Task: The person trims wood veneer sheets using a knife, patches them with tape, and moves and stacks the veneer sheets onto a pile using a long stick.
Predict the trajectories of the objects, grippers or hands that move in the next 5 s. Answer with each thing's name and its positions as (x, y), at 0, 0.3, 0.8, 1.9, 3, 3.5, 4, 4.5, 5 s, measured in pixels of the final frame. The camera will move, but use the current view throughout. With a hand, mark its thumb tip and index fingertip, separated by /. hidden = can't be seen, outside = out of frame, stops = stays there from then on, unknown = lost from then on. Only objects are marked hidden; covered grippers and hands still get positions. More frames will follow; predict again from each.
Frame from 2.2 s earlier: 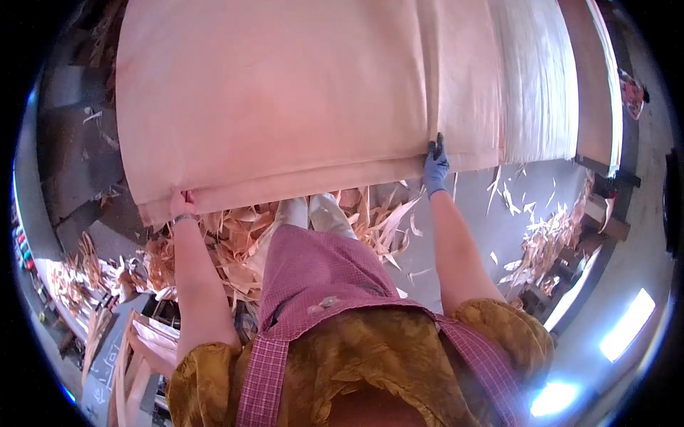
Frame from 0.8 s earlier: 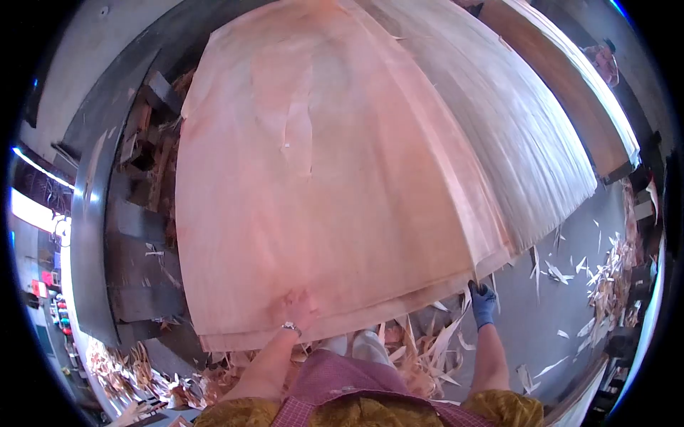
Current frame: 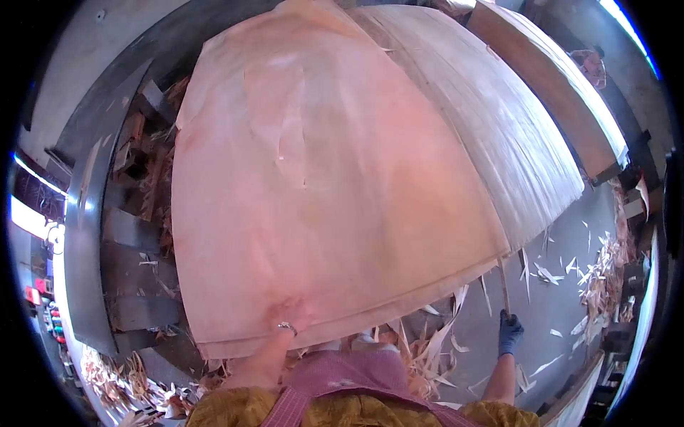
long bamboo stick: (502, 275) (491, 206) (403, 93) (435, 93) (303, 157) (107, 291) (170, 197) (81, 300) (78, 357)
large pinkish veneer sheet: (326, 176) (336, 163) (346, 135) (339, 141) (76, 288) stops
left hand: (313, 315)/(302, 300) (309, 305)/(300, 293) (343, 342)/(323, 329) (343, 355)/(332, 344) (305, 393)/(295, 385) outside/(227, 426) outside (145, 396)/(145, 392) (125, 402)/(127, 401)
right hand: (504, 312)/(509, 324) (514, 273)/(516, 276) (444, 177)/(447, 186) (462, 139)/(466, 144) (381, 264)/(390, 271) (216, 361)/(227, 356) (411, 370)/(419, 361) (131, 361)/(132, 359) (97, 362)/(98, 359)

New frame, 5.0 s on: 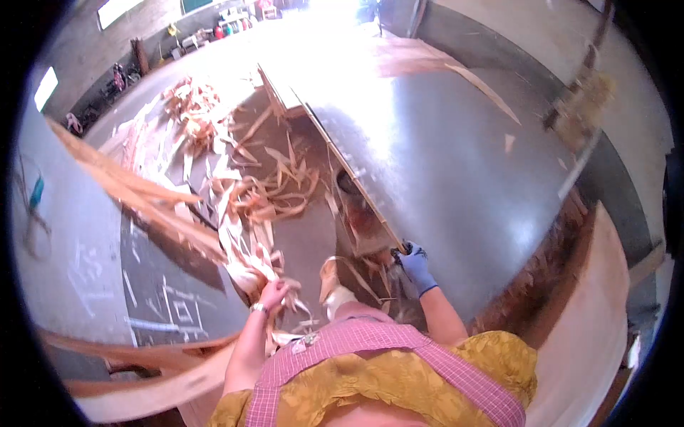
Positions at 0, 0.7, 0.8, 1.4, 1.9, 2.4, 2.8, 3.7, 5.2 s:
long bamboo stick: (344, 162) (481, 188) (483, 211) (519, 264) (401, 102) (451, 180) (491, 262) (516, 276) (333, 57)
small dark knife: hidden hidden hidden hidden (405, 223) hidden hidden hidden (309, 120)
narrow veneer scrap strip: (483, 91) (483, 91) (483, 91) (483, 91) (483, 91) (462, 64) (482, 75) (482, 75) hidden
left hand: (288, 287)/(287, 284) (310, 212)/(307, 211) (333, 212)/(332, 211) (368, 271)/(366, 268) (273, 218)/(271, 219) (301, 214)/(298, 215) (371, 263)/(374, 259) (398, 266)/(398, 264) (255, 162)/(258, 165)
right hand: (394, 258)/(400, 258) (422, 366)/(421, 374) (404, 411)/(408, 413) outside (405, 220)/(411, 226) (401, 375)/(404, 381) outside unknown

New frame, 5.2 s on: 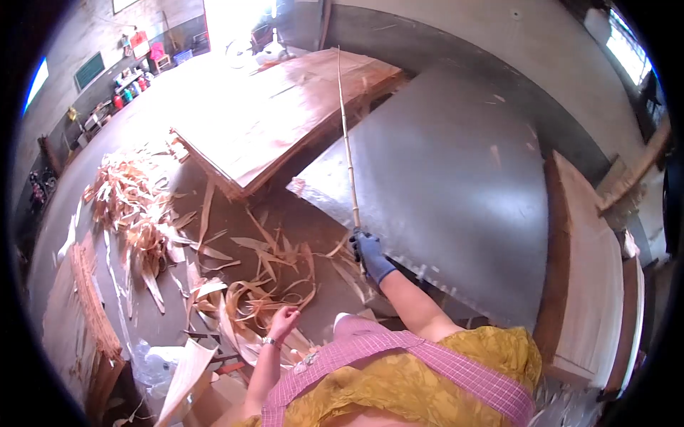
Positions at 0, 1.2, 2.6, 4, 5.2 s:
long bamboo stick: (346, 139) (273, 104) (216, 106) (218, 112) hidden
veneer sheet with dark knot: (283, 109) (283, 109) (283, 109) (218, 117) (245, 103)
small dark knife: (355, 243) (235, 176) (192, 127) (193, 128) hidden
left hand: (298, 312)/(298, 309) (169, 173)/(171, 174) (182, 123)/(180, 121) (186, 117)/(185, 117) (228, 103)/(228, 102)
right hand: (356, 228)/(353, 240) (235, 170)/(235, 178) (193, 125)/(194, 127) (194, 126)/(195, 129) (204, 145)/(206, 147)

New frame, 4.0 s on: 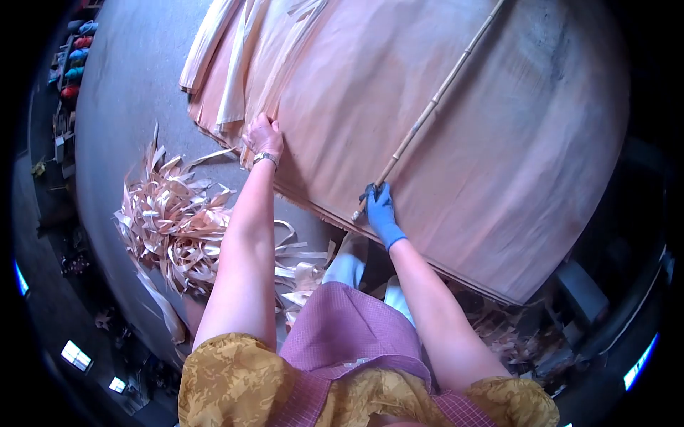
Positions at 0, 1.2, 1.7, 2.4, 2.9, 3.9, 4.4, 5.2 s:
long bamboo stick: (434, 102) hidden (504, 318) (540, 318) hidden hidden hidden hidden
veneer sheet with dark knot: (438, 123) (581, 187) (616, 253) (637, 268) (637, 328) hidden hidden hidden
small dark knife: (368, 192) hidden (490, 333) (520, 336) (550, 388) (580, 411) hidden hidden
left hand: (276, 122)/(270, 124) (579, 262)/(579, 257) (599, 287)/(599, 285) (610, 316)/(608, 305) (564, 335)/(564, 322) (605, 372)/(614, 362) (615, 374)/(616, 363) (619, 369)/(618, 364)
right hand: (369, 186)/(372, 189) (452, 259)/(455, 260) (487, 328)/(511, 323) (528, 337)/(529, 323) (561, 381)/(555, 382) (588, 409)/(586, 407) unknown

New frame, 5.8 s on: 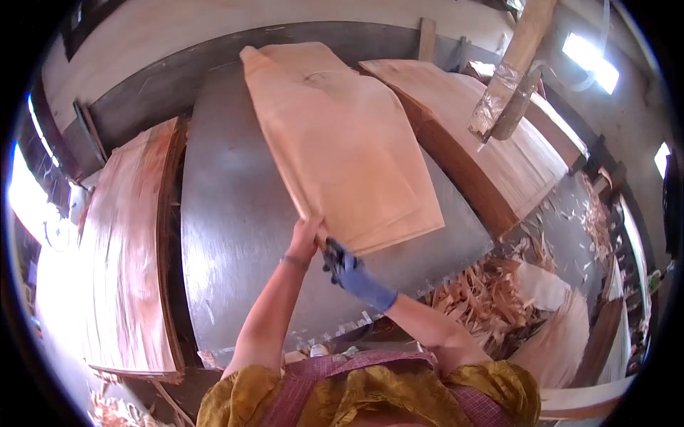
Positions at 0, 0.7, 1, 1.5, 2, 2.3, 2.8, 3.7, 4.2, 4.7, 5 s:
long bamboo stick: (305, 208) (259, 253) (252, 261) (261, 268) (245, 252) (248, 274) (257, 268) (274, 243) (274, 250) (262, 250) (267, 252)
veneer sheet with dark knot: (337, 149) (350, 174) (357, 175) (365, 182) (345, 177) (348, 187) (351, 181) (351, 170) (362, 180) (372, 186) (371, 190)
small dark knife: (332, 259) (433, 232) (428, 227) (454, 220) (437, 219) (439, 235) (443, 244) (449, 220) (452, 231) (477, 234) (467, 237)
left hand: (320, 216)/(322, 216) (275, 292)/(274, 285) (266, 299)/(265, 293) (278, 299)/(277, 296) (260, 282)/(260, 280) (272, 321)/(270, 315) (277, 302)/(275, 298) (297, 276)/(295, 273) (296, 283)/(293, 282) (283, 288)/(279, 286) (289, 286)/(285, 284)
right hand: (331, 256)/(329, 248) (432, 231)/(440, 226) (427, 230)/(435, 224) (441, 216)/(446, 200) (422, 216)/(426, 201) (427, 227)/(432, 218) (432, 236)/(439, 224) (441, 214)/(447, 205) (443, 223)/(449, 214) (468, 228)/(477, 221) (460, 234)/(461, 222)

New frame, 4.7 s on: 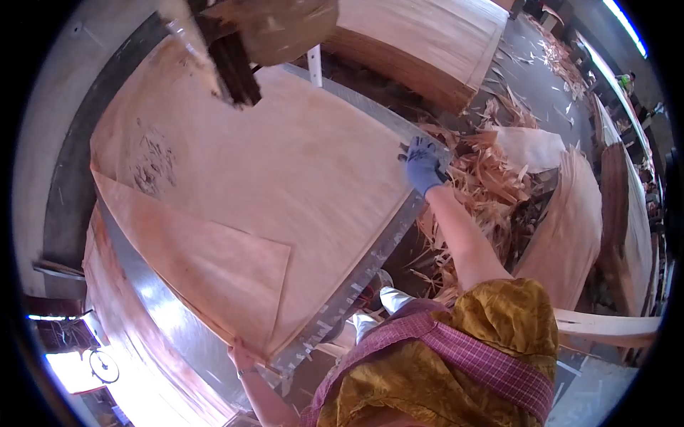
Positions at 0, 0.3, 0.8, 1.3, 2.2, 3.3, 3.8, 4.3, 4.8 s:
long bamboo stick: (198, 315) (202, 314) (214, 317) (224, 330) (224, 330) (167, 296) hidden hidden hidden
veneer sheet with dark knot: (240, 187) (243, 190) (238, 190) (217, 201) (153, 273) (192, 250) (229, 181) stops
small dark knife: (419, 158) (406, 170) (415, 152) (306, 248) (196, 366) (263, 351) (312, 361) (468, 306) (527, 260)
left hand: (237, 335)/(235, 333) (240, 331)/(238, 327) (250, 333)/(246, 335) (238, 338)/(221, 335) (172, 343)/(182, 336) (208, 377)/(204, 382) (257, 370)/(235, 363) (307, 332)/(286, 322) (454, 185)/(455, 166)
right hand: (402, 155)/(411, 139) (394, 171)/(389, 152) (402, 153)/(402, 141) (289, 254)/(290, 240) (196, 372)/(194, 362) (257, 355)/(260, 343) (313, 364)/(308, 350) (464, 309)/(465, 307) (524, 258)/(524, 259)

